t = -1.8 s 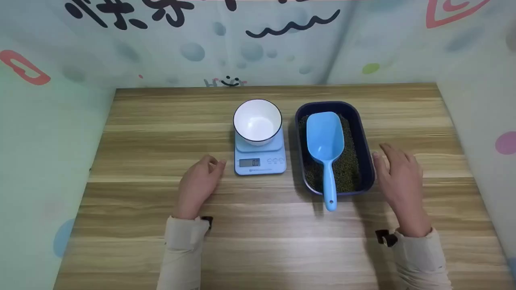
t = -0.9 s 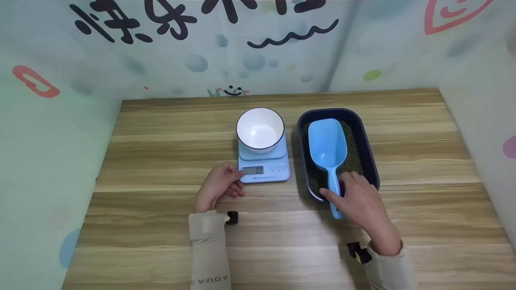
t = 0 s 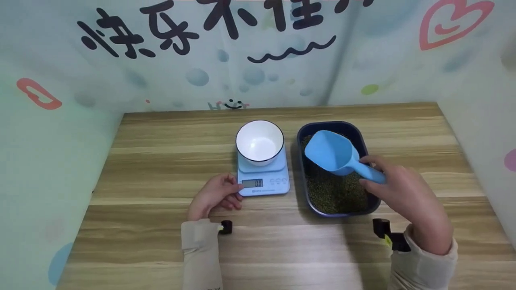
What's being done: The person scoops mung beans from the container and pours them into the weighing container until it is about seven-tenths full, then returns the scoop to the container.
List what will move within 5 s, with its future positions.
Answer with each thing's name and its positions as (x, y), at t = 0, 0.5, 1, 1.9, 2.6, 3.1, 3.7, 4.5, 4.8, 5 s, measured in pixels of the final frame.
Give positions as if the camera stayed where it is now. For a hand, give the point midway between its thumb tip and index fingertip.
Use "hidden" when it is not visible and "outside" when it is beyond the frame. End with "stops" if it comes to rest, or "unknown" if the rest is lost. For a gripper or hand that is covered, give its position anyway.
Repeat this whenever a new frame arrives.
light blue plastic scoop: (339, 157) (368, 169) (366, 171) (371, 175) (349, 169) (336, 162) (329, 157) stops
right hand: (358, 167) (394, 174) (393, 175) (396, 177) (364, 168) (349, 161) (339, 159) (339, 168) stops

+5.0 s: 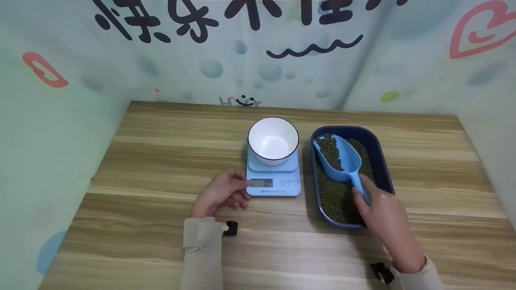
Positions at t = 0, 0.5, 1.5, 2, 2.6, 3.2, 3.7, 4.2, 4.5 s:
right hand: (355, 176) (356, 181) (357, 182) (358, 181) (358, 180) (358, 181) (361, 183) stops

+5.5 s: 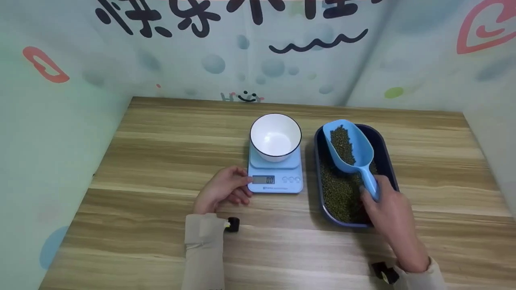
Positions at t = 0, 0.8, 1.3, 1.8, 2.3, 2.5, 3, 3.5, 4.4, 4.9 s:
light blue plastic scoop: (352, 153) (369, 143) (354, 124) (326, 106) (313, 114) (311, 121) (308, 128) (311, 129) (306, 131) (306, 132)
right hand: (366, 178) (381, 166) (367, 145) (343, 128) (339, 131) (335, 135) (326, 140) (327, 140) (321, 143) (321, 144)

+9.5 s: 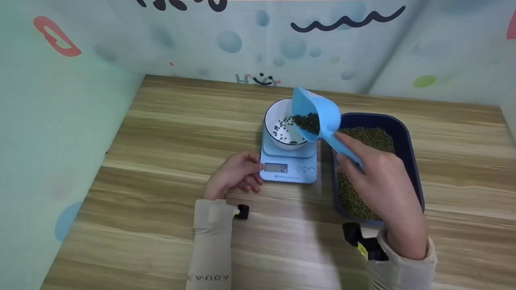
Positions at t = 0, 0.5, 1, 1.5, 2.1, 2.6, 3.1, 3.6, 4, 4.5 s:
light blue plastic scoop: (321, 122) (321, 122) (321, 122) (321, 121) (322, 119) (319, 120) (319, 119) (319, 119) (337, 104) (386, 115)
right hand: (334, 140) (335, 139) (335, 140) (335, 139) (337, 138) (335, 139) (335, 139) (335, 140) (352, 131) (421, 140)

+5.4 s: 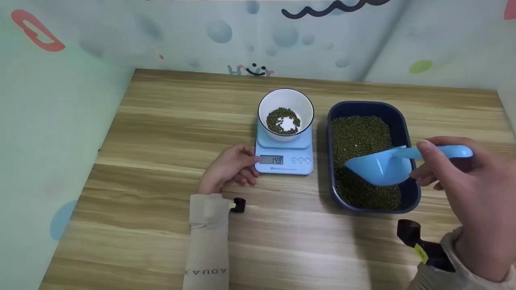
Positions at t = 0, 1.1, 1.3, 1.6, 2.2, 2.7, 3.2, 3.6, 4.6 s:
light blue plastic scoop: (390, 164) (371, 161) (369, 161) (367, 159) (361, 155) (358, 148) (357, 146) (357, 144) (360, 141)
right hand: (422, 138) (388, 152) (386, 153) (385, 154) (376, 156) (371, 162) (371, 168) (371, 172) (378, 179)

